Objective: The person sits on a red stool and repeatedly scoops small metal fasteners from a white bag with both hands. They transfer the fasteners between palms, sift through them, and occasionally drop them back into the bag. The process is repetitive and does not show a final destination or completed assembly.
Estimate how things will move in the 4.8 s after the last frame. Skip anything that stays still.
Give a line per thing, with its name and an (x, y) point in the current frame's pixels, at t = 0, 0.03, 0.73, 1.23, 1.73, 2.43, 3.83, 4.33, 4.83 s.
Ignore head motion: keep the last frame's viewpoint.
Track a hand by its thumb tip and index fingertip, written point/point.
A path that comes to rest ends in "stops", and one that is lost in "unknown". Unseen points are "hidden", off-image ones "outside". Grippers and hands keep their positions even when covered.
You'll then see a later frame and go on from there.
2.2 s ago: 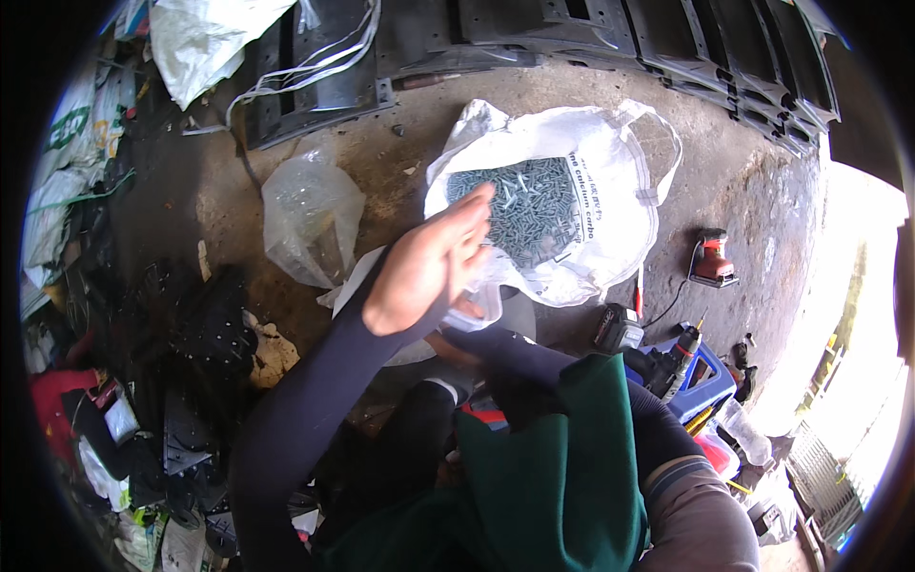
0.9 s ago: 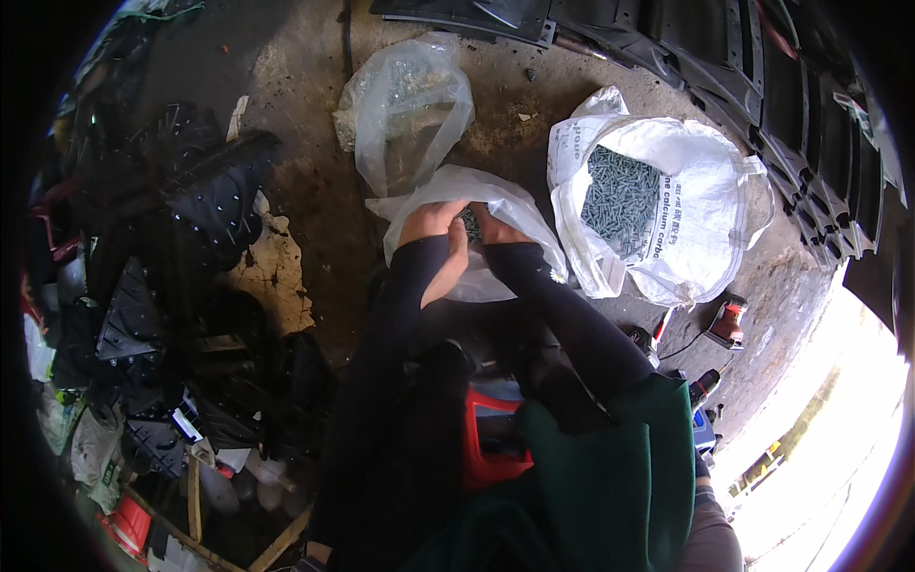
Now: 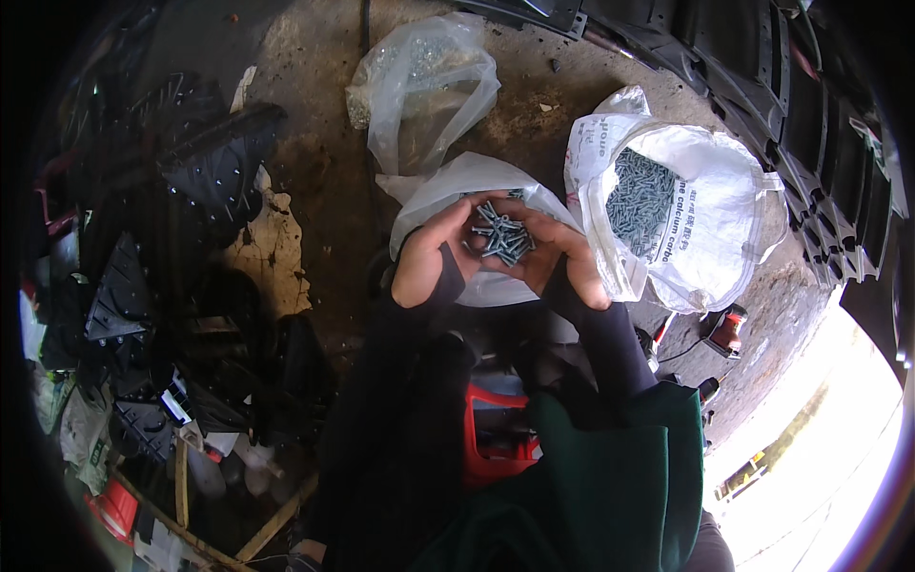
handful of metal screws: (502, 235) (502, 235) (501, 239) (498, 251) (491, 239) (495, 235) (489, 264) (487, 236) (477, 241)
left hand: (460, 199)/(496, 192) (459, 201)/(497, 194) (470, 203)/(500, 196) (474, 209)/(503, 205) (468, 201)/(505, 198) (482, 209)/(512, 199) (460, 195)/(507, 208) (474, 203)/(501, 201) (448, 210)/(488, 198)
right hand: (526, 211)/(490, 198) (526, 212)/(490, 203) (511, 229)/(497, 217) (506, 237)/(492, 226) (526, 223)/(509, 210) (532, 235)/(520, 211) (509, 255)/(495, 240) (463, 110)/(469, 99) (541, 236)/(539, 202)

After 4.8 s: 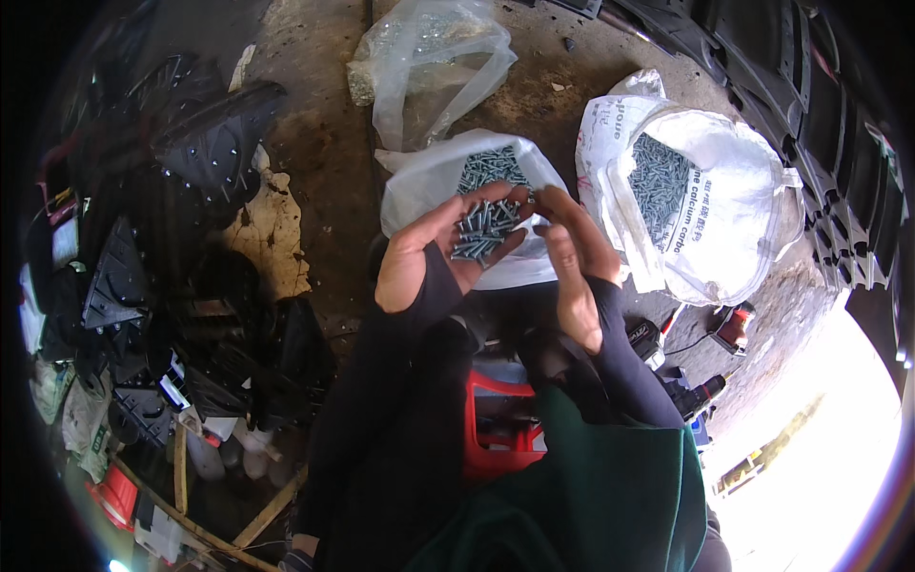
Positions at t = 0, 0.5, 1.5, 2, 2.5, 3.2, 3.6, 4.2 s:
handful of metal screws: (483, 230) (485, 250) (498, 241) hidden hidden hidden hidden hidden
handful of metal screws: hidden hidden hidden hidden hidden (504, 211) (516, 236) (507, 243)
left hand: (452, 196)/(496, 184) (419, 222)/(484, 220) (378, 226)/(479, 221) (442, 232)/(425, 200) (438, 224)/(423, 208) (430, 232)/(413, 203) (465, 203)/(496, 195) (452, 203)/(490, 194)
right hand: (552, 227)/(550, 190) (517, 182)/(468, 201) (498, 201)/(458, 220) (771, 236)/(750, 202) (490, 211)/(477, 171) (505, 212)/(494, 192) (537, 231)/(504, 205) (583, 202)/(514, 208)

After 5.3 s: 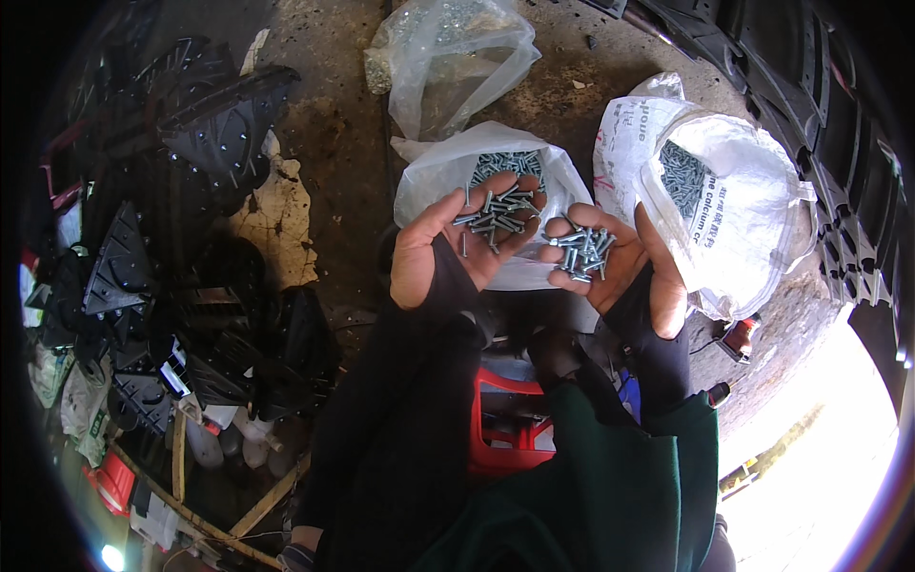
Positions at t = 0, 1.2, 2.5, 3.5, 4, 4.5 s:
handful of metal screws: (536, 232) (503, 222) (548, 266) (528, 238) (488, 238) (497, 231)
left hand: (455, 188)/(508, 180) (456, 193)/(503, 184) (493, 211)/(532, 218) (469, 204)/(499, 206) (475, 196)/(538, 205) (472, 189)/(518, 183)
right hand: (646, 206)/(570, 214) (518, 239)/(525, 229) (520, 268)/(518, 252) (605, 202)/(513, 202) (511, 342)/(482, 255) (598, 253)/(562, 204)

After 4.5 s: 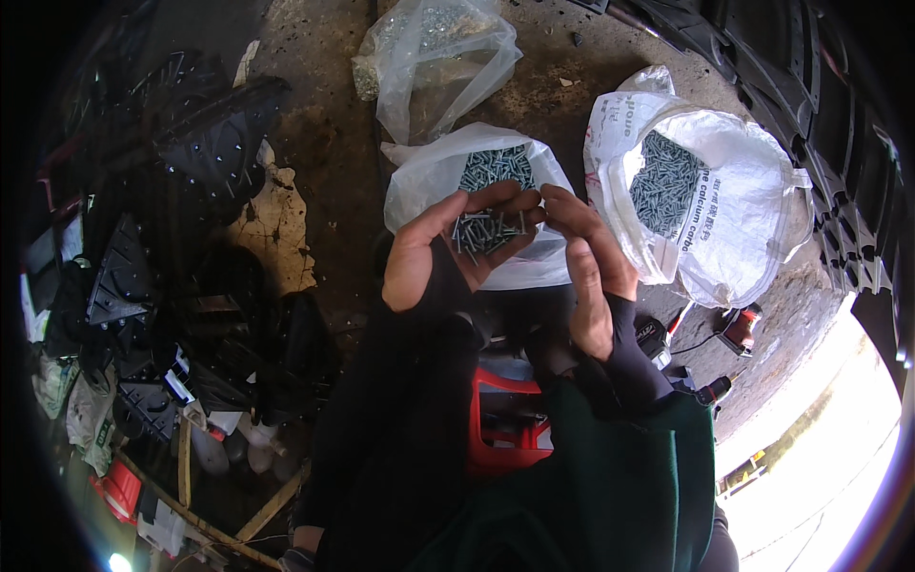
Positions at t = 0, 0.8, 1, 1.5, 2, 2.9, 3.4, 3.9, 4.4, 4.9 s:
handful of metal screws: (485, 232) (515, 219) (511, 221) (565, 340) hidden hidden hidden hidden hidden hidden
handful of metal screws: hidden hidden hidden hidden hidden hidden (510, 257) (491, 242) stops
left hand: (458, 191)/(505, 183) (477, 235)/(499, 217) (496, 236)/(494, 219) (415, 147)/(423, 131) (416, 58)/(413, 36) (428, 223)/(416, 209) (476, 213)/(519, 217) (472, 213)/(519, 201) (474, 202)/(525, 192) (475, 202)/(516, 192)
right hand: (582, 249)/(547, 202) (536, 178)/(480, 191) (534, 186)/(473, 201) (588, 292)/(551, 331) (751, 274)/(730, 228) (492, 204)/(483, 187) (513, 272)/(511, 247) (545, 267)/(522, 237) (509, 303)/(488, 263) (556, 237)/(543, 195)

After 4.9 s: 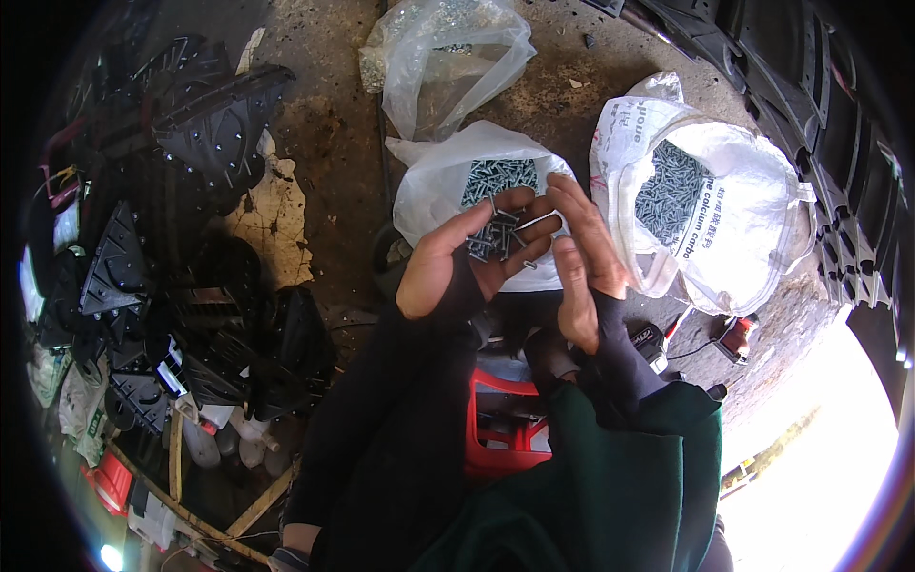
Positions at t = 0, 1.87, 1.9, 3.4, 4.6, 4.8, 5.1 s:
handful of metal screws: (496, 236) (492, 253) (489, 255) hidden hidden hidden hidden
left hand: (482, 201)/(524, 193) (508, 330)/(545, 239) (509, 329)/(549, 237) (429, 55)/(448, 48) (522, 208)/(520, 197) (527, 201)/(524, 185) (522, 209)/(515, 193)
right hand: (564, 240)/(552, 197) (526, 207)/(473, 231) (525, 208)/(472, 232) (794, 294)/(768, 258) (554, 155)/(560, 151) (612, 318)/(626, 311) (726, 334)/(727, 317)

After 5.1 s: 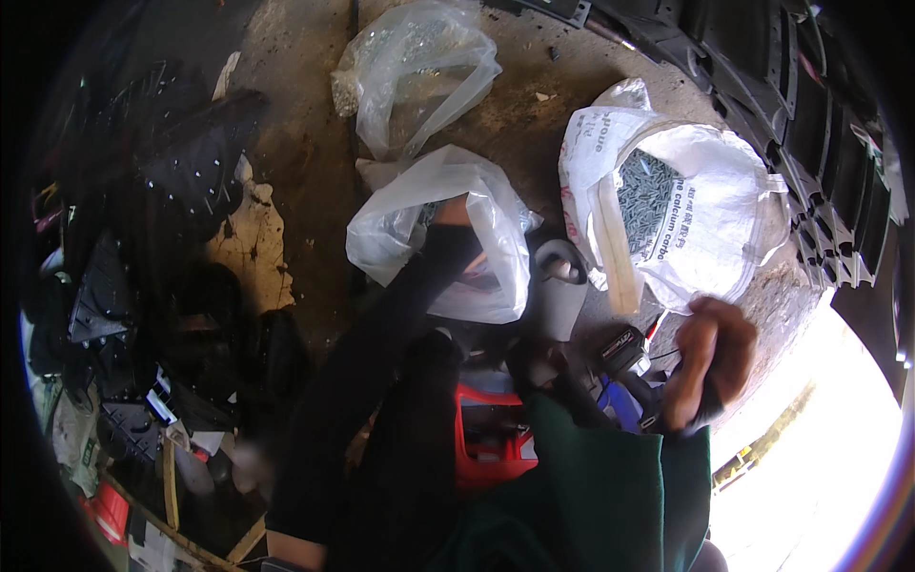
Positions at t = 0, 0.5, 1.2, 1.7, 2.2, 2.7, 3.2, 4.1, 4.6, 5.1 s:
handful of metal screws: hidden (432, 261) (461, 263) (476, 251) hidden hidden hidden hidden hidden hidden
handful of metal screws: hidden hidden hidden hidden hidden hidden (464, 243) (456, 257) (463, 257) (475, 261)
left hand: (496, 223)/(488, 208) (420, 246)/(437, 237) (420, 237)/(476, 234) (387, 232)/(474, 242) (364, 234)/(408, 220) (472, 236)/(470, 211) (454, 238)/(466, 226) (431, 258)/(456, 221) (454, 277)/(462, 229) (450, 274)/(461, 226)
right hand: (699, 330)/(700, 313) (492, 274)/(494, 231) (502, 198)/(449, 216) (497, 209)/(453, 229) (532, 291)/(513, 346) (689, 303)/(686, 259) (483, 310)/(485, 263) (500, 195)/(442, 208) (493, 196)/(437, 215) (473, 218)/(432, 221)

